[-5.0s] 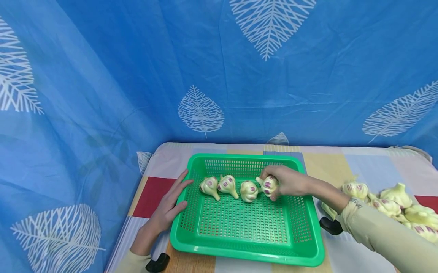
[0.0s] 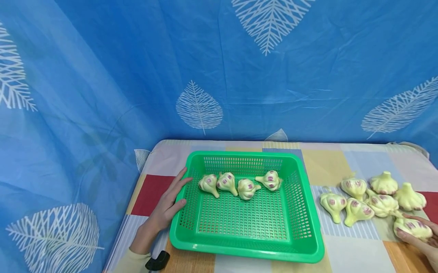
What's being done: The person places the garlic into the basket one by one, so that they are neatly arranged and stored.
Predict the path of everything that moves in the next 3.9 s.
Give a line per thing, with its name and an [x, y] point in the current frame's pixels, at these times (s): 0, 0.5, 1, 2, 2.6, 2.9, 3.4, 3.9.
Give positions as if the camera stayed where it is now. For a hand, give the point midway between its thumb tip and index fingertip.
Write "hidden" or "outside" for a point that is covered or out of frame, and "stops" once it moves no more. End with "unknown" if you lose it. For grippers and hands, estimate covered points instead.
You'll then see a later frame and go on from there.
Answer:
garlic bulb: [412, 229] [413, 231] [414, 212] [324, 185] [277, 181] [253, 178] [220, 190] [208, 205]
right hand: [405, 223] [407, 227] [407, 209] [321, 185] [273, 186] [249, 183] [215, 196] [205, 210]

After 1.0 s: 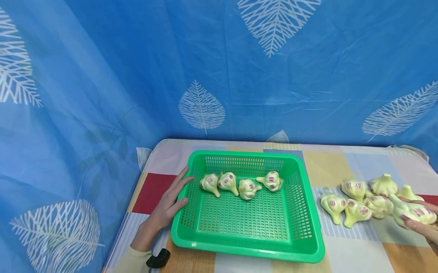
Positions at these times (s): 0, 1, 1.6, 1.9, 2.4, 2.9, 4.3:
garlic bulb: [413, 214] [326, 187] [280, 182] [256, 178] [222, 189] [210, 204] [205, 200]
right hand: [406, 211] [323, 186] [275, 186] [251, 184] [217, 196] [206, 209] [206, 198]

